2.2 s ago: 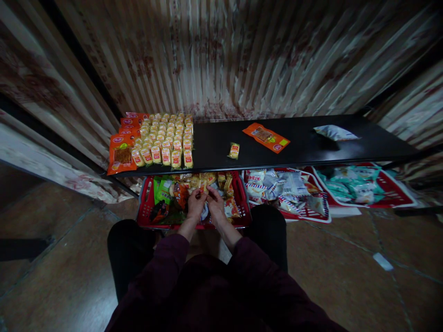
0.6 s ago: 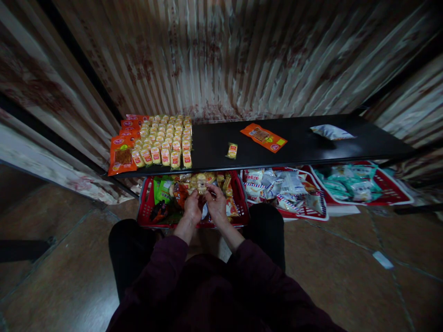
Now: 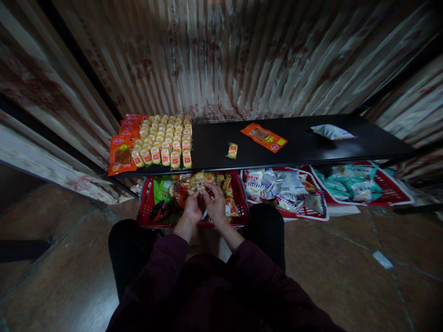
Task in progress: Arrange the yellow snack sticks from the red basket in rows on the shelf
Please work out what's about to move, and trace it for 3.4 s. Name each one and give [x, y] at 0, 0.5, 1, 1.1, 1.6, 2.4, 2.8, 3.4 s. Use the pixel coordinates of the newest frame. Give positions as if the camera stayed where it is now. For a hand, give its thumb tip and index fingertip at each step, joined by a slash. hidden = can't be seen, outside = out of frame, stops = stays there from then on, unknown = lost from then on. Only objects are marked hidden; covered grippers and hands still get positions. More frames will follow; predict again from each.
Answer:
yellow snack pack with red label: [201, 183] [201, 181] [203, 182] [203, 182] [204, 179] [205, 177] [205, 168] [206, 150]
left hand: [201, 190]/[203, 189] [201, 190]/[204, 186] [201, 188]/[201, 187] [201, 188]/[200, 187] [205, 188]/[200, 187] [201, 189]/[203, 183] [201, 181]/[203, 174] [203, 163]/[205, 156]
right hand: [205, 192]/[203, 185] [206, 191]/[202, 184] [210, 191]/[207, 183] [210, 191]/[207, 183] [207, 188]/[205, 185] [206, 183]/[205, 179] [207, 176]/[207, 170] [208, 159]/[208, 155]

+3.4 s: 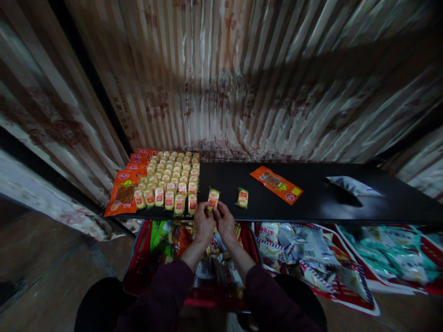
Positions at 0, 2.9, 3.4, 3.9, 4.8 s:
yellow snack pack with red label: [213, 199] [204, 159] stops
right hand: [214, 208]/[214, 202] [205, 166]/[206, 163] unknown

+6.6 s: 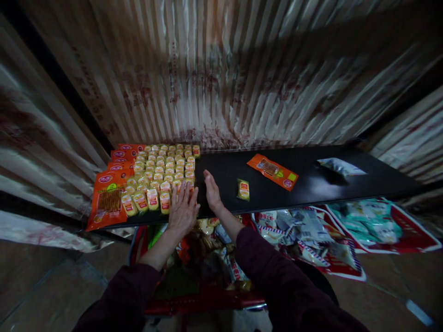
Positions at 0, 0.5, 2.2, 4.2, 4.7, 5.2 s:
white snack bag with striped edge: [237, 267] hidden [182, 264] [160, 276] stops
silver-blue snack bag: hidden hidden [189, 244] [165, 241] stops
left hand: [198, 205]/[198, 189] [217, 240]/[221, 221] [164, 261]/[168, 261] unknown
right hand: [209, 177]/[205, 171] [217, 217]/[210, 214] [194, 262]/[195, 248] [240, 273]/[231, 263] [229, 259]/[223, 254] [230, 250]/[226, 251]

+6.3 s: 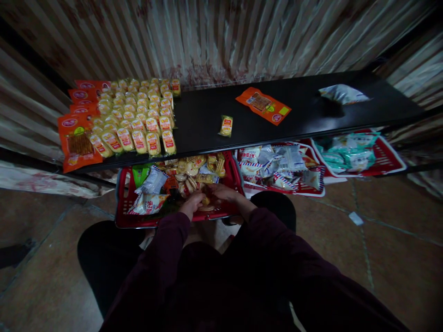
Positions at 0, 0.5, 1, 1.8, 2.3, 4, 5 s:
yellow snack pack with red label: [204, 199] [200, 198] [200, 195] [198, 180] [201, 178] [200, 161] [200, 159]
left hand: [207, 196]/[205, 193] [203, 188]/[202, 190] [198, 189]/[196, 188] [195, 183]/[192, 178] [197, 180]/[195, 180] unknown

